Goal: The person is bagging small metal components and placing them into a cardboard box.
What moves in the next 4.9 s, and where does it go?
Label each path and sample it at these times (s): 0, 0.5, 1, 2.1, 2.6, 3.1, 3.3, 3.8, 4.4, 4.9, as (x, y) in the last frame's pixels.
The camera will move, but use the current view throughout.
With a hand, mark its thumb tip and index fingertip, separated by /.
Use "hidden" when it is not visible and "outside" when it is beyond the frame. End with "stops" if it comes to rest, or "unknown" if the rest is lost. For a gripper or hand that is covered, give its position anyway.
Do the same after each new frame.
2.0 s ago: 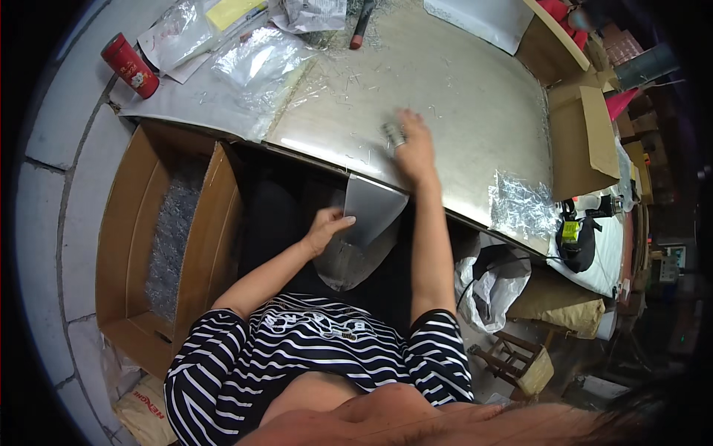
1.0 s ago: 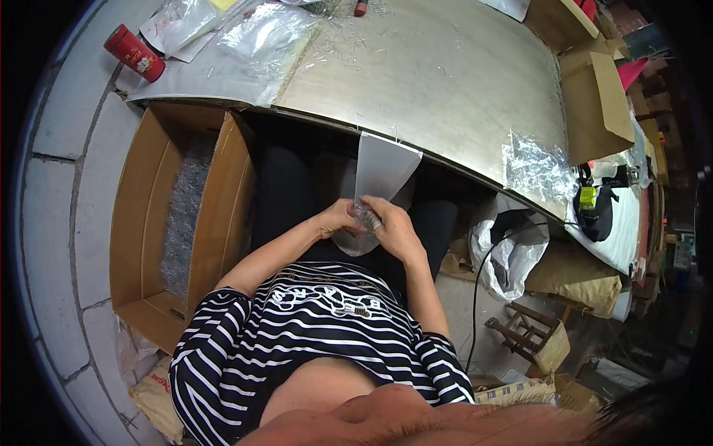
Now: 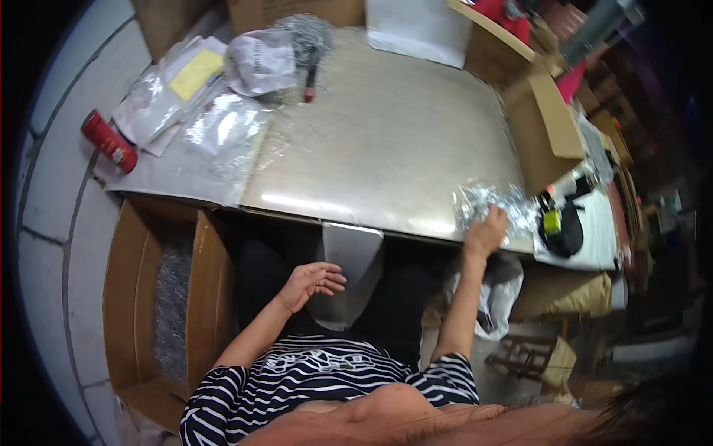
small clear plastic bag: hidden hidden (263, 153) (299, 187) (319, 256) (320, 266) (313, 267) (321, 307) (329, 319) (337, 309)
small heap of loose metal pins: hidden hidden (343, 153) (371, 184) stops
left hand: (324, 271)/(338, 270) (271, 174)/(253, 148) (278, 188)/(262, 160) (286, 196)/(281, 200) (312, 235)/(312, 235) (299, 242)/(298, 251) (297, 246)/(298, 252) (304, 258)/(298, 234) (326, 312)/(324, 307) (331, 292)/(326, 283)
right hand: (481, 213)/(488, 208) (333, 84)/(327, 70) (349, 143)/(349, 125) (356, 210)/(355, 199) (314, 260)/(318, 236) (365, 258)/(352, 243) (386, 255)/(371, 227) (326, 285)/(326, 278) (334, 316)/(332, 303) (357, 305)/(354, 295)

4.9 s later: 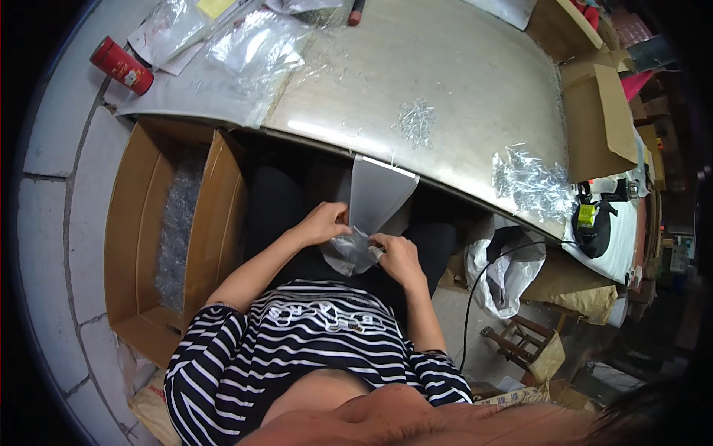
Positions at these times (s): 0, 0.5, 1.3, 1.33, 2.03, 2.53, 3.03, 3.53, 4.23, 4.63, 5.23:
small clear plastic bag: (352, 250) (350, 231) (358, 238) (358, 239) (351, 255) (379, 223) (495, 195) hidden hidden hidden hidden
small clear plastic bag: hidden hidden hidden hidden hidden (340, 256) (279, 241) (317, 119) (322, 117) (352, 111) (349, 173)
small heap of loose metal pins: (416, 122) (416, 122) (363, 233) (362, 234) hidden hidden hidden hidden hidden hidden hidden
small heap of loose metal pins: hidden hidden hidden hidden hidden hidden hidden hidden (365, 51) (350, 50) (390, 113)
left hand: (349, 230)/(345, 219) (353, 208)/(353, 193) (356, 237)/(370, 225) (357, 242)/(371, 227) (356, 232)/(368, 235) (352, 237)/(350, 244) (292, 225)/(294, 232) (302, 107)/(309, 115) (314, 101)/(313, 108) (336, 98)/(334, 105) (336, 153)/(342, 160)
right hand: (374, 248)/(373, 238) (441, 118)/(449, 106) (393, 225)/(390, 208) (389, 226)/(387, 208) (371, 238)/(372, 223) (400, 218)/(399, 214) (496, 191)/(495, 192) (420, 94)/(412, 75) (372, 58)/(371, 39) (352, 54)/(354, 34) (400, 126)/(398, 103)

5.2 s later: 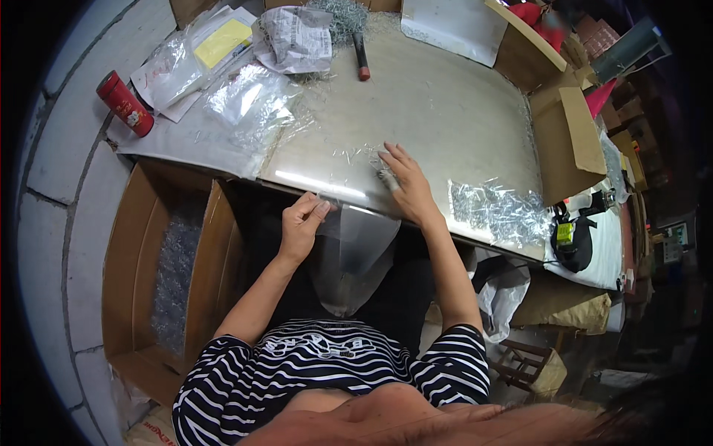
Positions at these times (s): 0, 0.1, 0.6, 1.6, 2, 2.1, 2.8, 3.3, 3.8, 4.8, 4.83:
small clear plastic bag: (340, 222) (345, 229) (342, 303) (353, 269) (348, 273) (350, 279) (345, 284) (359, 280) (452, 203) hidden hidden
small heap of loose metal pins: (374, 165) (388, 165) (388, 165) (373, 180) (353, 267) (353, 276) hidden hidden hidden hidden hidden
left hand: (329, 204)/(333, 210) (336, 216)/(341, 220) (340, 287)/(339, 285) (348, 247)/(363, 252) (329, 239)/(352, 263) (337, 247)/(359, 262) (348, 284)/(353, 276) (358, 255)/(373, 264) (340, 244)/(349, 242) (465, 225)/(467, 184) (465, 225)/(467, 184)
right hand: (384, 177)/(381, 156) (375, 206)/(376, 186) (361, 294)/(357, 289) (377, 170)/(381, 152) (395, 242)/(391, 226) (398, 255)/(392, 241) (368, 274)/(361, 263) (367, 274)/(366, 269) (458, 205)/(460, 209) (541, 221)/(540, 223) (541, 221)/(539, 222)

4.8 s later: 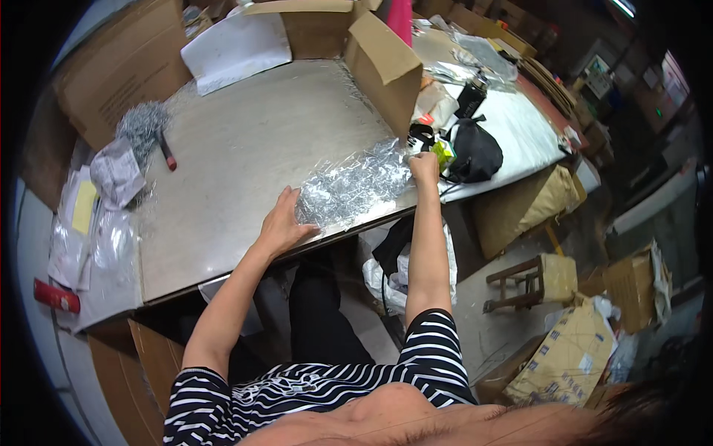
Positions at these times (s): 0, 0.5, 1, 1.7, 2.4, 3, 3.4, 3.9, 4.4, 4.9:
large bunch of clear bags of metal pins: (353, 184) (359, 184) (347, 182) (325, 181) (303, 172) (290, 170) (268, 177) (277, 157) (287, 156) (259, 179)
left hand: (316, 228)/(296, 190) (331, 223)/(307, 181) (336, 214)/(307, 170) (319, 209)/(290, 168) (314, 201)/(283, 168) (288, 204)/(261, 181) (310, 223)/(303, 205) (154, 428)/(153, 423) outside (195, 445)/outside
right hand: (412, 159)/(414, 160) (389, 143)/(394, 152) (348, 152)/(351, 151) (323, 155)/(315, 150) (298, 184)/(299, 157) (280, 177)/(281, 153) (260, 184)/(261, 159) (264, 173)/(259, 149) (269, 174)/(265, 150) (218, 213)/(232, 187)

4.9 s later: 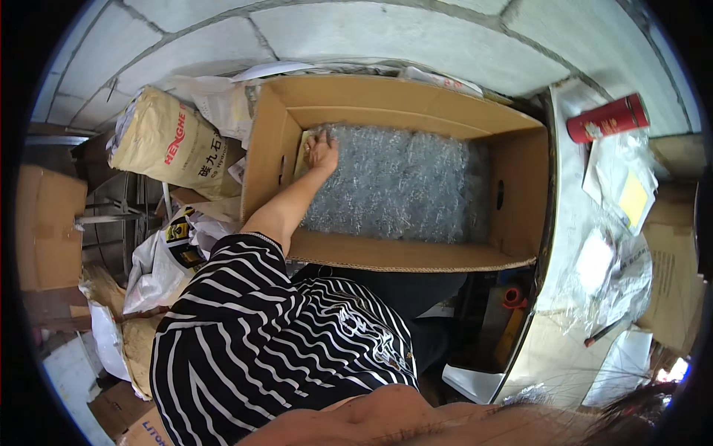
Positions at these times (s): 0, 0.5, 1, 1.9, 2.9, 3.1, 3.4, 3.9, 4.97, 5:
large bunch of clear bags of metal pins: (528, 397) (523, 221) (303, 147) (311, 166) hidden hidden hidden hidden hidden hidden
small bunch of clear bags of metal pins: (480, 440) (480, 440) (480, 440) (480, 440) (480, 440) (480, 440) (480, 440) (481, 422) (504, 409) (505, 408)
left hand: (335, 138)/(323, 129) (328, 143)/(317, 137) (339, 164)/(328, 155) (342, 155)/(334, 138) (325, 149)/(318, 142) (316, 122)/(310, 114) (337, 117)/(338, 106) (521, 330)/(531, 321) (512, 415)/(519, 413) (512, 415)/(519, 413)
right hand: (531, 394)/(537, 394) (522, 233)/(542, 217) (298, 146)/(314, 133) (376, 163)/(379, 151) (456, 293)/(467, 277) (441, 289)/(452, 277) (479, 375)/(492, 372) (463, 444)/outside (485, 423)/(494, 427) (486, 422)/(496, 425)

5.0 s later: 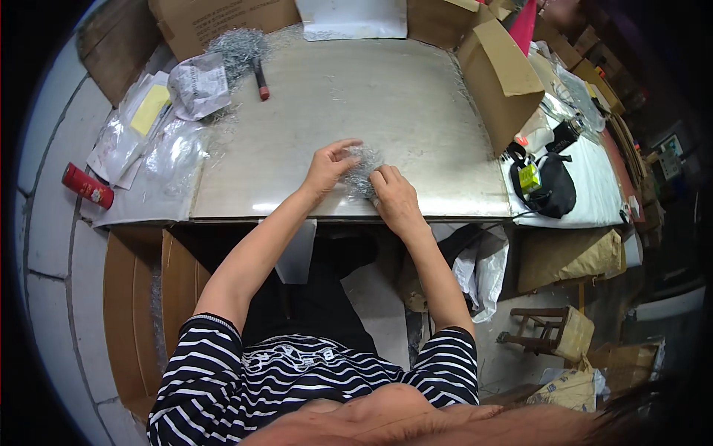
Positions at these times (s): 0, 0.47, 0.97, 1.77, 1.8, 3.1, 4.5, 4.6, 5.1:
small bunch of clear bags of metal pins: (360, 171) (351, 186) (342, 168) (314, 181) (313, 181) (310, 181) (226, 214) (215, 230) (174, 254)
left hand: (357, 159)/(359, 147) (347, 153)/(361, 165) (317, 167)/(314, 149) (293, 164)/(293, 161) (292, 166)/(291, 162) (295, 166)/(293, 144) (199, 218)/(199, 217) (189, 233)/(189, 232) (155, 271)/(153, 268)
right hand: (378, 194)/(374, 179) (379, 178)/(351, 143) (353, 175)/(353, 165) (322, 192)/(321, 158) (322, 192)/(321, 160) (318, 189)/(314, 170) (220, 228)/(234, 183) (208, 239)/(215, 198) (162, 255)/(165, 233)

